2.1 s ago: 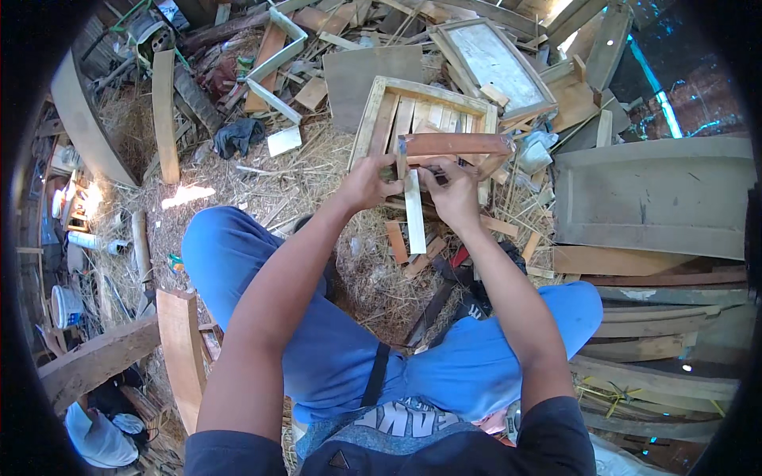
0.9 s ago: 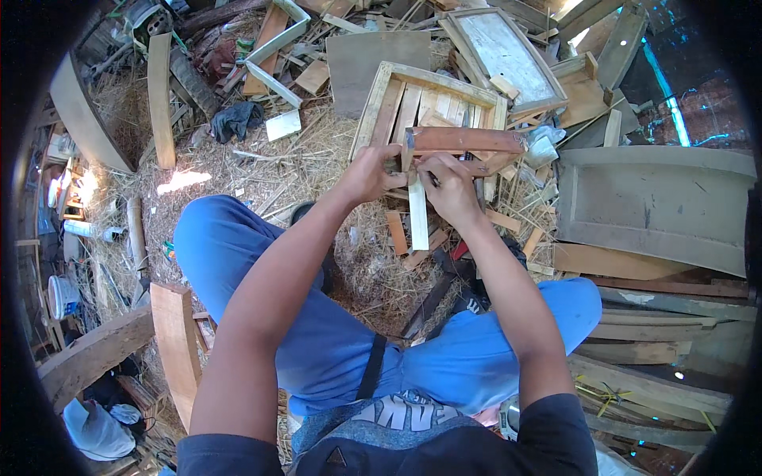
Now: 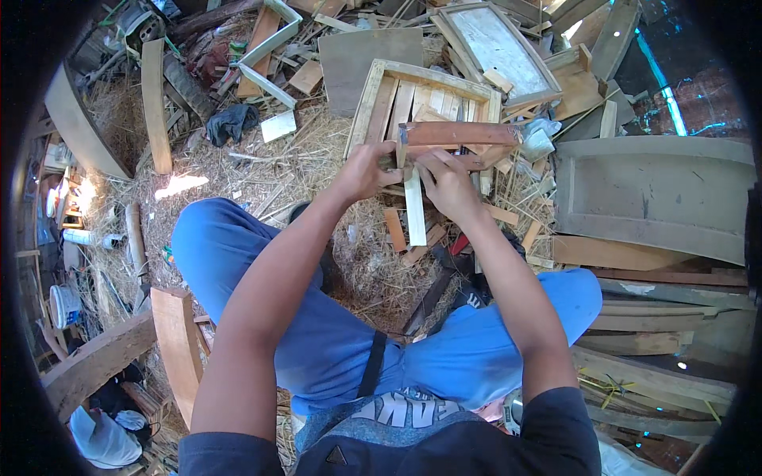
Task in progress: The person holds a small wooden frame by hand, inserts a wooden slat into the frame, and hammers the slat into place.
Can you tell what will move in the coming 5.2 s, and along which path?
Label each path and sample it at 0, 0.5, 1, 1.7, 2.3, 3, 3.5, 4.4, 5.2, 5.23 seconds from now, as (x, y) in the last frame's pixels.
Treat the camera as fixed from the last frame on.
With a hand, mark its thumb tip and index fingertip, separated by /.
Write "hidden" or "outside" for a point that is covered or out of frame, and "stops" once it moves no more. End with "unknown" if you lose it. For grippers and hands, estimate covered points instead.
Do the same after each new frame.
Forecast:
small reddish-brown wooden frame: (457, 140) (455, 140) (442, 127) (436, 122) (449, 132) stops
pale wooden slat: (414, 206) (416, 201) (411, 197) (410, 192) (404, 194) stops
hammer: (475, 184) (475, 184) (483, 192) (494, 190) (518, 186) (479, 210) (435, 187) (427, 184) stops
right hand: (422, 165)/(419, 158) (503, 177)/(502, 171) (473, 195)/(477, 197) (486, 189)/(486, 201) (514, 182)/(503, 189) (485, 248)/(480, 251) (413, 224)/(423, 216) (412, 221)/(413, 214) stops

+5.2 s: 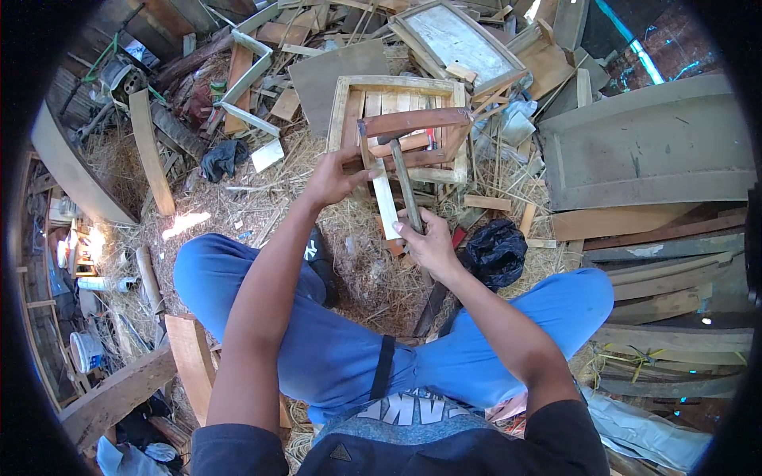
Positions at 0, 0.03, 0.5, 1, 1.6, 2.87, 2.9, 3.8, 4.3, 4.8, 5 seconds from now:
right hand: (395, 222)/(397, 215) (395, 222)/(397, 214) (396, 223)/(398, 216) (395, 223)/(397, 216) (394, 224)/(398, 216) (396, 226)/(398, 220) (396, 226)/(398, 221) (431, 218)/(425, 205) (432, 228)/(427, 193) stops

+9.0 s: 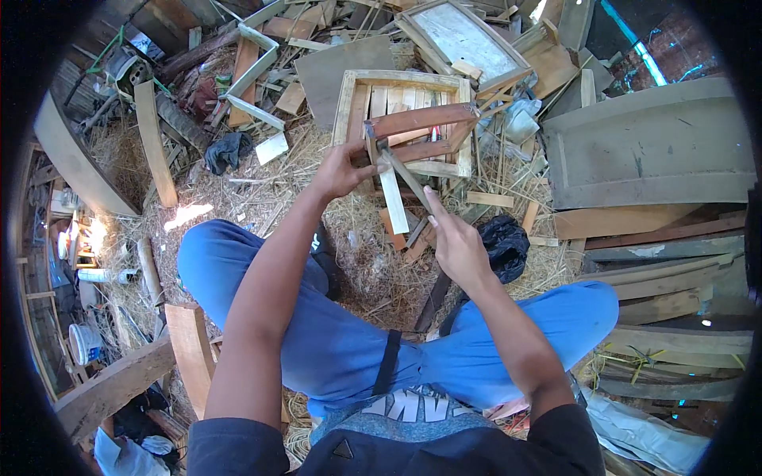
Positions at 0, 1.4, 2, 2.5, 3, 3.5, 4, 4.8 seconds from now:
right hand: (435, 220)/(429, 184) (435, 220)/(430, 184) (435, 219)/(432, 184) (436, 222)/(430, 185) (436, 221)/(428, 186) (434, 217)/(433, 183) (406, 215)/(414, 213) (408, 212)/(408, 212)

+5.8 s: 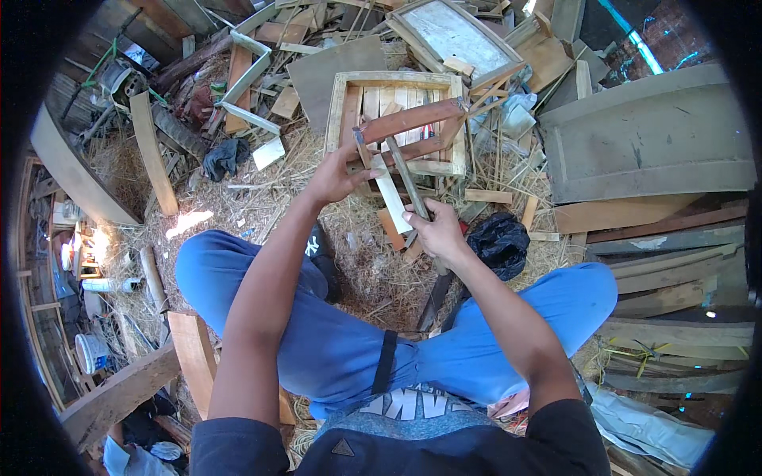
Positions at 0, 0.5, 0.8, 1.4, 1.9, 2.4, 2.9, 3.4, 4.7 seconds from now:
left hand: (378, 172)/(371, 156) (370, 166)/(367, 150) (370, 167)/(368, 147) (370, 167)/(367, 154) (369, 169)/(367, 153) (374, 167)/(365, 125) (374, 169)/(360, 123) stops
right hand: (405, 212)/(406, 209) (403, 214)/(404, 211) (402, 214)/(404, 210) (401, 215)/(402, 212) (412, 208)/(410, 220) (436, 207)/(437, 208) (431, 210)/(433, 207) (432, 208)/(434, 205) (434, 207)/(435, 201)

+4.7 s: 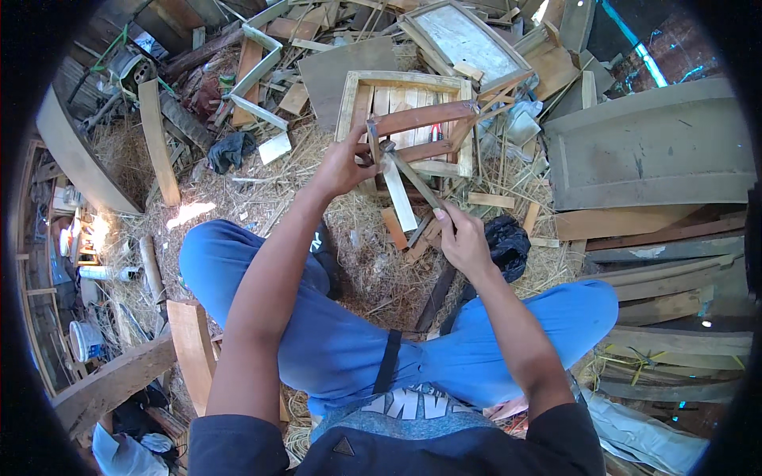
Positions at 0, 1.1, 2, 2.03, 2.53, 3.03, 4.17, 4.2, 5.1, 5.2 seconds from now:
left hand: (382, 167)/(370, 119) (384, 168)/(371, 125) (385, 168)/(372, 122) (384, 168)/(372, 122) (383, 168)/(372, 124) (379, 168)/(378, 140) (379, 168)/(373, 159) stops
right hand: (439, 208)/(440, 202) (438, 210)/(439, 207) (437, 210)/(441, 211) (438, 210)/(441, 210) (438, 211)/(440, 210) (423, 208)/(432, 210) (409, 212)/(407, 204) stops

